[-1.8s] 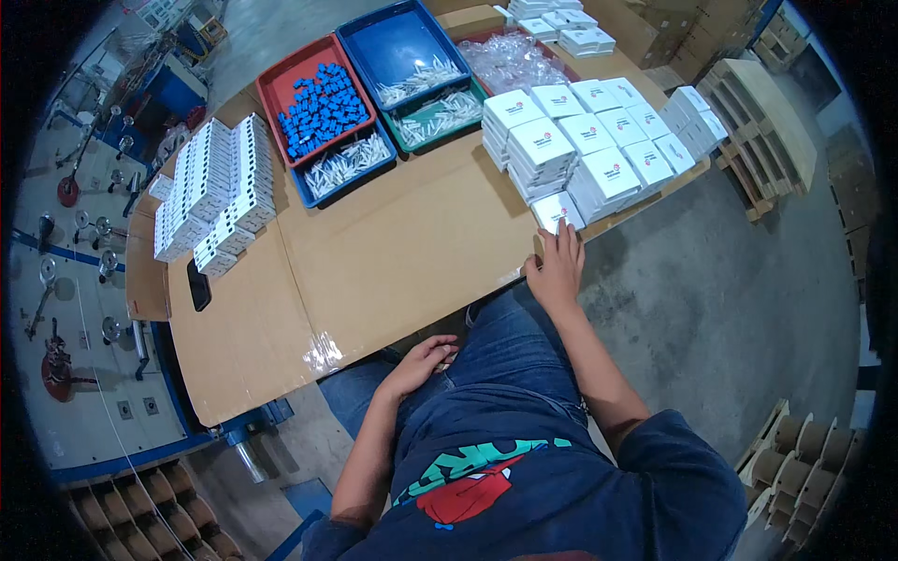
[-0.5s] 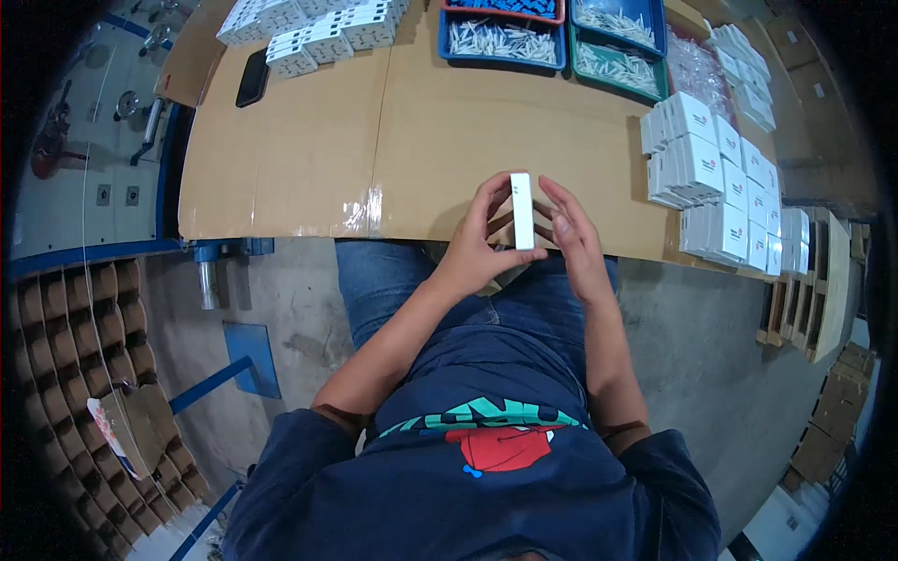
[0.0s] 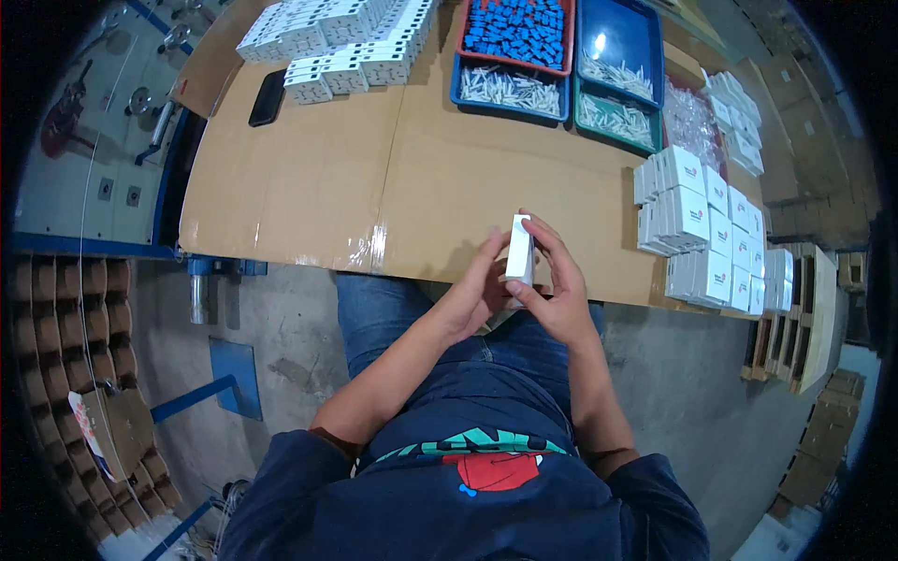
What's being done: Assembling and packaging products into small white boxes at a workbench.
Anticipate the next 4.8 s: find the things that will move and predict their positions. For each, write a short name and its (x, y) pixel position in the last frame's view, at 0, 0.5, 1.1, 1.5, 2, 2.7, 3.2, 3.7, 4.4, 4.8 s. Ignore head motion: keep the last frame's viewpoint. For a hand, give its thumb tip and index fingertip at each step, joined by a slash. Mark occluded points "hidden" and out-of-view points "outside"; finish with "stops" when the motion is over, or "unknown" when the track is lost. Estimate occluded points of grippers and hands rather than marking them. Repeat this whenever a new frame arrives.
white plastic box base: (518, 250) (509, 256) (513, 256) (519, 256) (510, 262) (508, 249) (514, 253) (512, 253) (486, 260) (494, 269)
white square box lid: (529, 250) (519, 256) (523, 255) (530, 255) (521, 259) (517, 250) (526, 259) (523, 255) (503, 252) (515, 263)
left hand: (494, 231)/(527, 236) (516, 251)/(516, 222) (510, 243)/(521, 227) (517, 246)/(521, 229) (523, 270)/(503, 214) (503, 232)/(519, 235) (504, 241)/(528, 246) (503, 240)/(527, 241) (471, 213)/(512, 231) (481, 227)/(518, 237)
right hand: (508, 284)/(528, 220) (491, 307)/(525, 217) (509, 297)/(511, 226) (527, 296)/(516, 229) (535, 279)/(526, 213) (492, 286)/(508, 230) (502, 281)/(513, 232) (508, 276)/(512, 233) (480, 314)/(501, 220) (490, 322)/(505, 221)

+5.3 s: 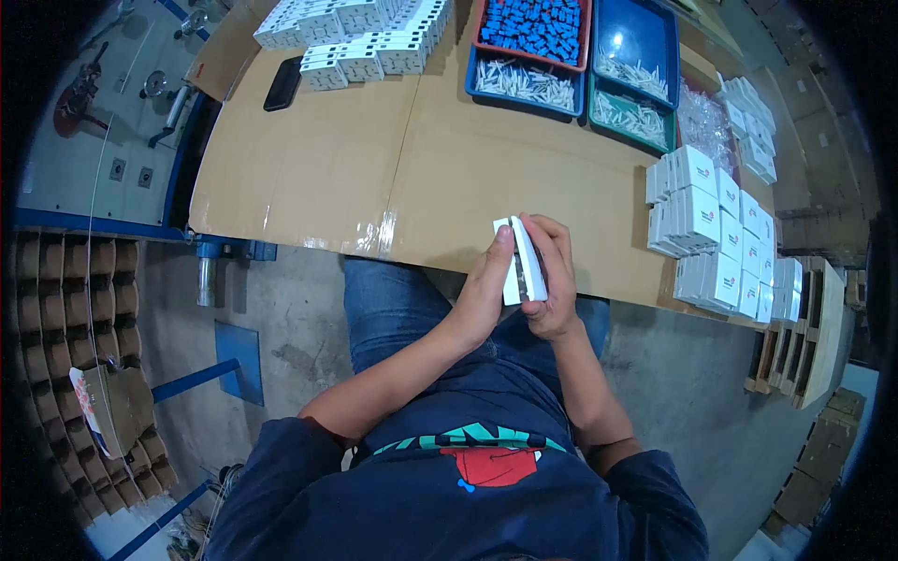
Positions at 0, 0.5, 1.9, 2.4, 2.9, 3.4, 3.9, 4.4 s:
white plastic box base: (508, 264) (504, 235) (513, 238) (496, 258) (510, 261) (510, 232) (509, 227) (495, 239)
white square box lid: (530, 259) (520, 243) (531, 237) (518, 252) (526, 251) (526, 234) (518, 227) (506, 237)
left hand: (496, 226)/(533, 246) (486, 219)/(503, 194) (494, 224)/(520, 223) (475, 214)/(529, 232) (492, 218)/(533, 228) (525, 246)/(493, 198) (529, 253)/(490, 198) (465, 207)/(499, 212)
right hand: (522, 311)/(528, 215) (496, 286)/(516, 211) (520, 284)/(533, 201) (498, 299)/(518, 221) (532, 288)/(526, 222) (510, 263)/(519, 210) (511, 256)/(521, 211) (494, 277)/(500, 220)

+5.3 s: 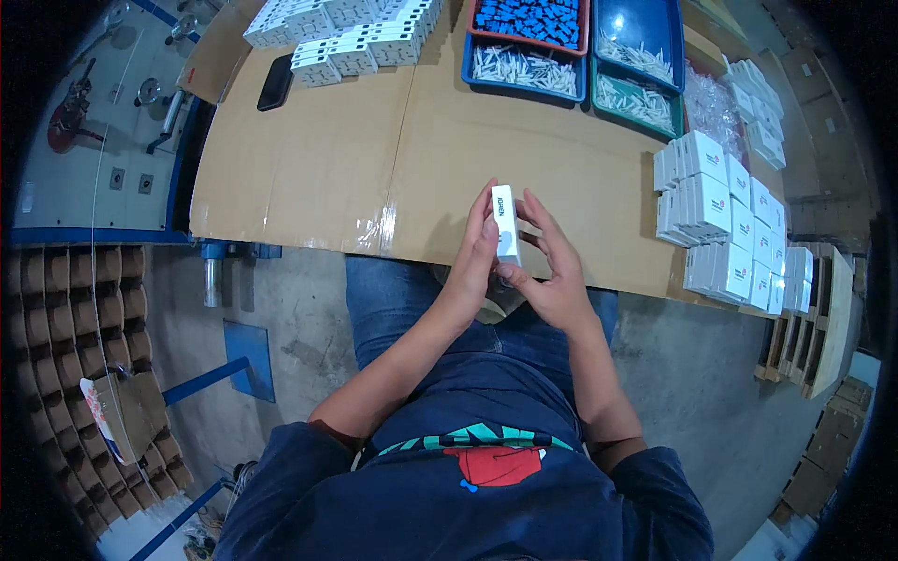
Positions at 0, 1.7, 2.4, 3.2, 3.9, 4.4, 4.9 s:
white plastic box base: (505, 224) (524, 243) (522, 238) (503, 247) (520, 244) (520, 245) (510, 246)
white square box lid: (514, 224) (534, 243) (533, 238) (519, 246) (529, 244) stops
left hand: (498, 224)/(497, 184) (515, 240)/(539, 238) (518, 236)/(538, 225) (485, 209)/(525, 218) (507, 218)/(538, 228) (510, 219)/(540, 230) (498, 220)/(531, 225)
right hand: (499, 268)/(520, 200) (523, 278)/(517, 221) (532, 273)/(521, 216) (495, 292)/(505, 216) (514, 280)/(519, 215) (524, 280)/(520, 216) (532, 276)/(518, 210)

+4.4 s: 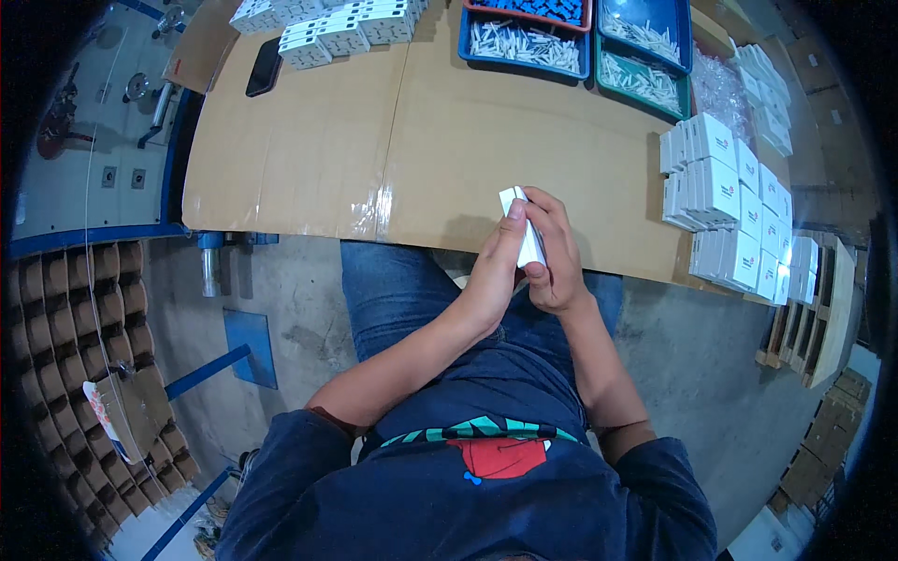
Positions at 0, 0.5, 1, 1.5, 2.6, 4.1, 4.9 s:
white plastic box base: (522, 230) (512, 232) (503, 212) (503, 212) (507, 230) (493, 240) (506, 209)
white square box lid: (533, 231) (529, 226) (520, 220) (525, 218) (524, 224) (508, 223) (528, 220)
left hand: (511, 203)/(542, 214) (498, 204)/(533, 209) (530, 234)/(498, 177) (532, 235)/(497, 174) (524, 227)/(511, 194) (466, 189)/(522, 207) (516, 236)/(484, 165)
right hand: (527, 268)/(522, 200) (535, 264)/(520, 194) (499, 264)/(517, 183) (514, 250)/(518, 185) (542, 222)/(516, 197) (504, 267)/(502, 202) (510, 267)/(517, 177)

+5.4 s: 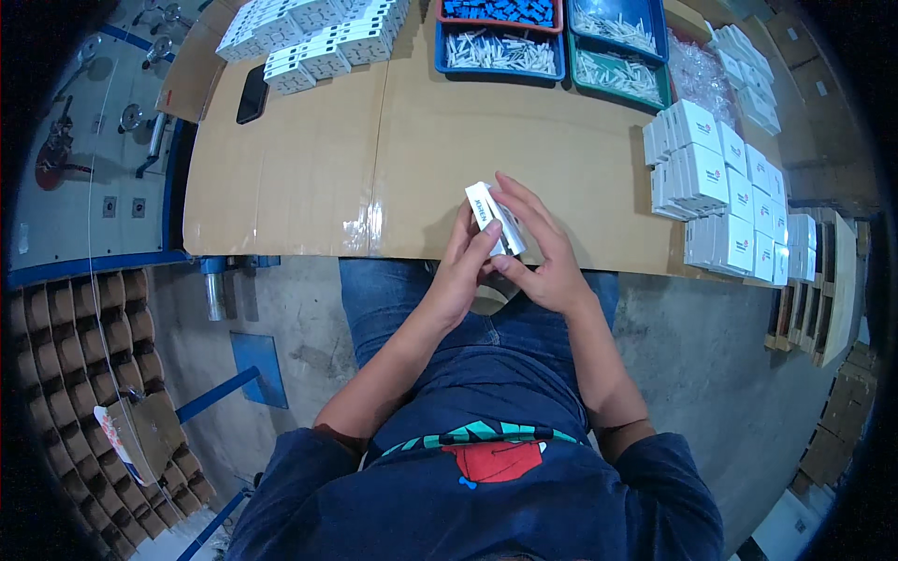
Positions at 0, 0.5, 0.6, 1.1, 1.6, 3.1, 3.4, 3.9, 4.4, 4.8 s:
white plastic box base: (485, 217) (477, 216) (477, 218) (478, 218) (486, 236) (494, 249) (502, 244) (474, 210) (484, 210) (481, 183)
white square box lid: (508, 223) (497, 216) (496, 215) (495, 210) (501, 225) (507, 233) (526, 215) (559, 195) stops
left hand: (489, 219)/(486, 194) (495, 222)/(468, 176) (496, 222)/(470, 177) (495, 221)/(472, 182) (451, 201)/(500, 208) (481, 215)/(516, 221) (479, 217)/(517, 222) (475, 208)/(460, 187) (490, 242)/(451, 174) (491, 218)/(453, 164)
right hand: (493, 263)/(497, 193) (500, 243)/(492, 196) (504, 237)/(494, 195) (507, 231)/(496, 194) (485, 266)/(493, 200) (495, 258)/(497, 204) (528, 235)/(522, 187) (561, 193)/(580, 173) (556, 223)/(572, 201) (549, 216)/(564, 194)

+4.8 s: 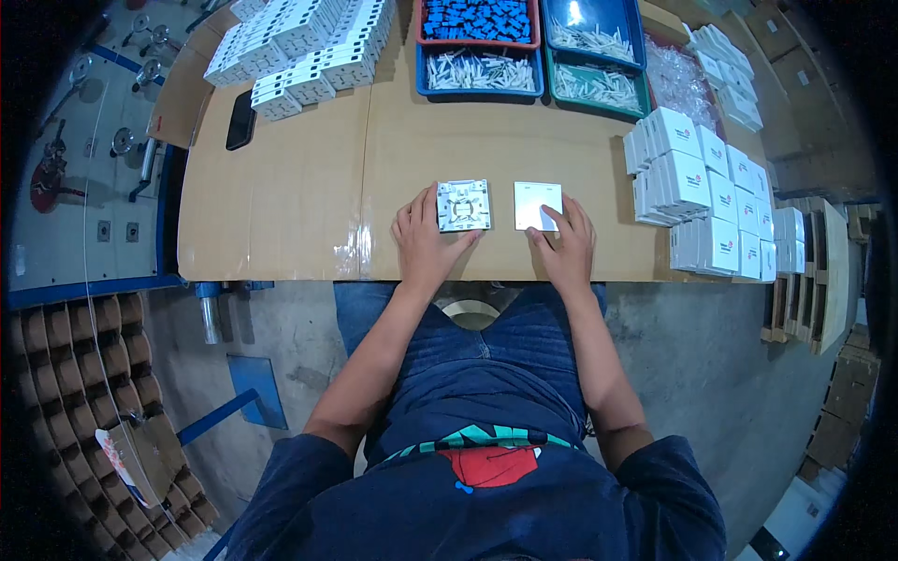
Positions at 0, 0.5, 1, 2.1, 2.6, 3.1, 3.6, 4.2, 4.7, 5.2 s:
small clear plastic bag: hidden hidden hidden hidden (660, 100) (693, 80) (678, 128) (581, 248) (569, 252) (530, 244)
left hand: (474, 237)/(435, 188) (473, 238)/(426, 188) (471, 242)/(420, 192) (471, 253)/(424, 196) (468, 254)/(422, 197) (475, 251)/(423, 192) (482, 227)/(470, 194) (568, 226)/(567, 229) (550, 245)/(533, 223) (522, 238)/(515, 234)
right hand: (531, 232)/(544, 210) (529, 232)/(547, 207) (562, 222)/(572, 201) (669, 101)/(665, 96) (666, 105)/(667, 98) (689, 76)/(692, 75) (692, 127)/(683, 120) (598, 240)/(593, 238) (576, 254)/(578, 251) (540, 240)/(539, 239)

